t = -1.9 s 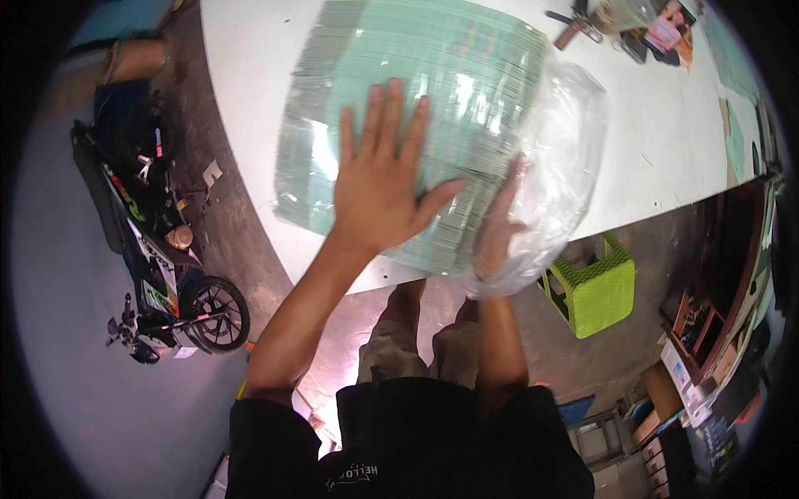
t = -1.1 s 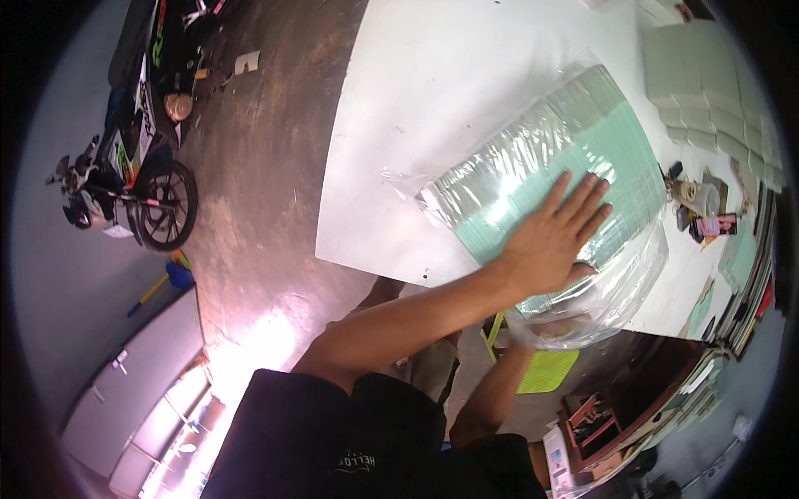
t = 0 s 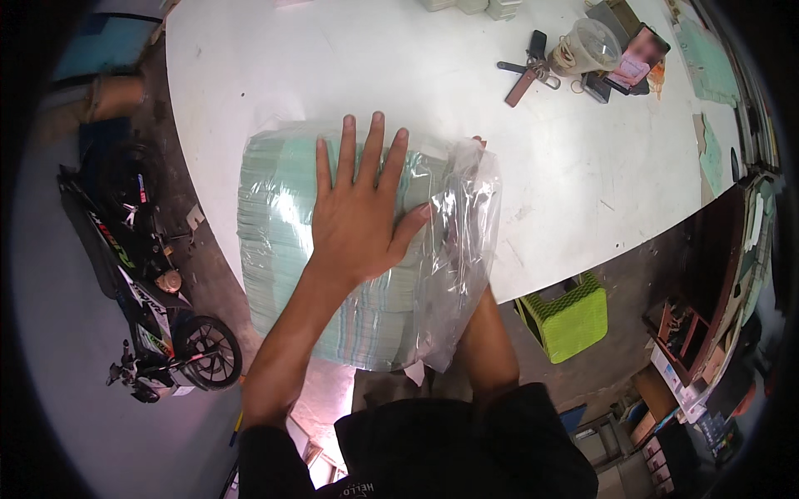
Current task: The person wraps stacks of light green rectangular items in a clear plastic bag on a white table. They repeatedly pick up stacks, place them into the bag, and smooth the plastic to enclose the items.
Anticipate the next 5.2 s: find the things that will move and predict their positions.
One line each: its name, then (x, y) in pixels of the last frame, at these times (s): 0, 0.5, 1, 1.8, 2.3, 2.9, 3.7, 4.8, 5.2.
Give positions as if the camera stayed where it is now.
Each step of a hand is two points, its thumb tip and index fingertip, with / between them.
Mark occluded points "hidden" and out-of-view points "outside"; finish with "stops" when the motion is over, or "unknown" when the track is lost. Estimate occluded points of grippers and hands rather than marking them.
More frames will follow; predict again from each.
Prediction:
stack of light green sheets in a clear plastic bag: (360, 243) (365, 235) (352, 243) (353, 254) (352, 271) (351, 256) (349, 247) (357, 238) (356, 254)
left hand: (433, 210)/(403, 136) (434, 205)/(405, 135) (431, 194)/(405, 127) (415, 259)/(384, 191) (416, 259)/(388, 194) (412, 261)/(386, 195) (414, 299)/(353, 253) (418, 306)/(367, 255) (406, 250)/(364, 174)
right hand: (559, 209)/(522, 151) (573, 197)/(536, 136) (502, 253)/(475, 204) (464, 288)/(442, 246) (483, 346)/(468, 289) (435, 301)/(437, 297) (436, 300)/(439, 294) (442, 302)/(448, 291) (512, 280)/(498, 247)

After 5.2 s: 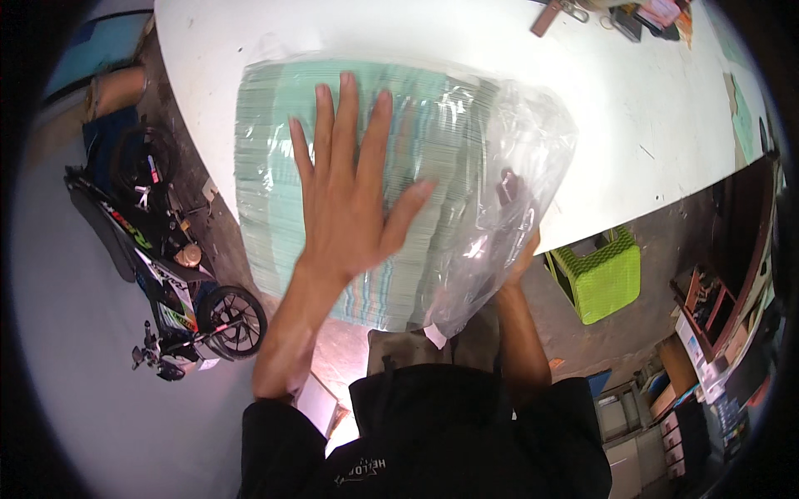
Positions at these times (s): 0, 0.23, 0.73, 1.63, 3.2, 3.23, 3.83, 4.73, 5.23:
stack of light green sheets in a clear plastic bag: (372, 193) (375, 191) (385, 185) (392, 194) (394, 227) (393, 226) (387, 249) (370, 231) (354, 213)
left hand: (430, 183)/(374, 95) (438, 171)/(394, 83) (428, 166)/(393, 80) (448, 165)/(408, 79) (417, 271)/(386, 202) (417, 271)/(386, 202) (409, 256)/(372, 193) (396, 276)/(374, 221) (398, 279)/(371, 222)
right hand: (550, 224)/(533, 188) (569, 186)/(550, 138) (580, 169)/(564, 123) (593, 170)/(565, 116) (541, 247)/(525, 197) (537, 242)/(519, 193) (557, 245)/(541, 189) (534, 263)/(519, 202) (479, 237)/(511, 221)

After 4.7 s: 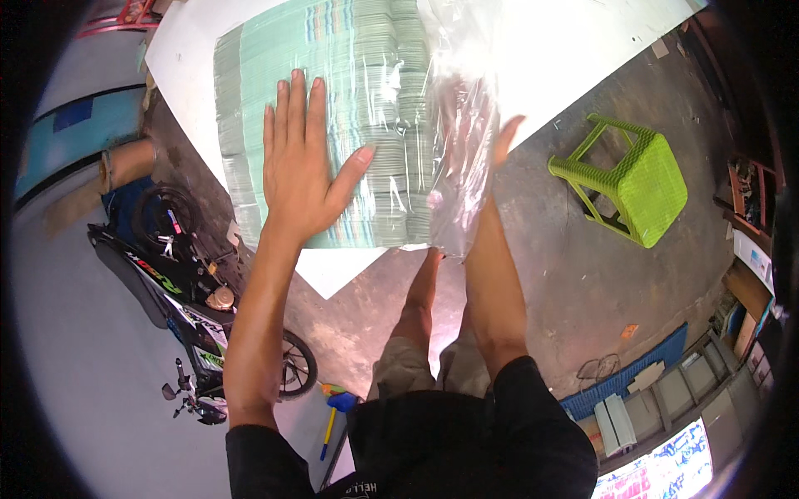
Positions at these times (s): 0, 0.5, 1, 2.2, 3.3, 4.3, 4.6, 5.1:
stack of light green sheets in a clear plastic bag: (337, 125) (321, 120) (316, 120) (321, 144) (382, 109) (335, 64) (348, 73) (342, 71)
left hand: (367, 146)/(320, 79) (371, 151)/(318, 82) (374, 158)/(318, 90) (306, 265)/(322, 228) (282, 222)/(278, 216) (327, 57)/(313, 59) (350, 40)/(343, 45) (354, 38)/(346, 44)
right hand: (540, 127)/(498, 84) (468, 123)/(502, 111) (492, 10)/outside (325, 44)/(351, 35) outside (352, 30)/(341, 15) (387, 33)/(376, 21) (390, 46)/(370, 31)

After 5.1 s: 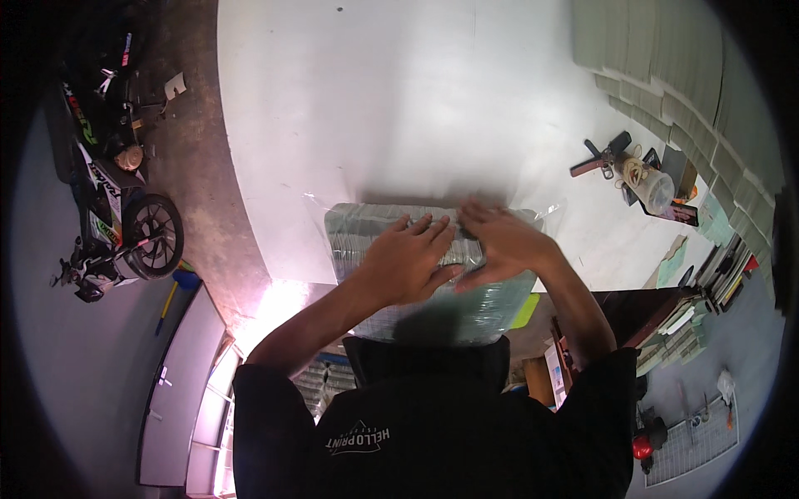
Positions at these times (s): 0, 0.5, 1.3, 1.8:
stack of light green sheets in a clear plastic bag: (431, 271) (433, 281) (433, 262) (439, 150)
left hand: (457, 269)/(449, 227) (378, 254)/(331, 210) (367, 295)/(340, 267) (341, 171)/(310, 151)
right hand: (462, 287)/(470, 203) (511, 255)/(553, 204) (488, 299)/(516, 273) (518, 202)/(550, 175)

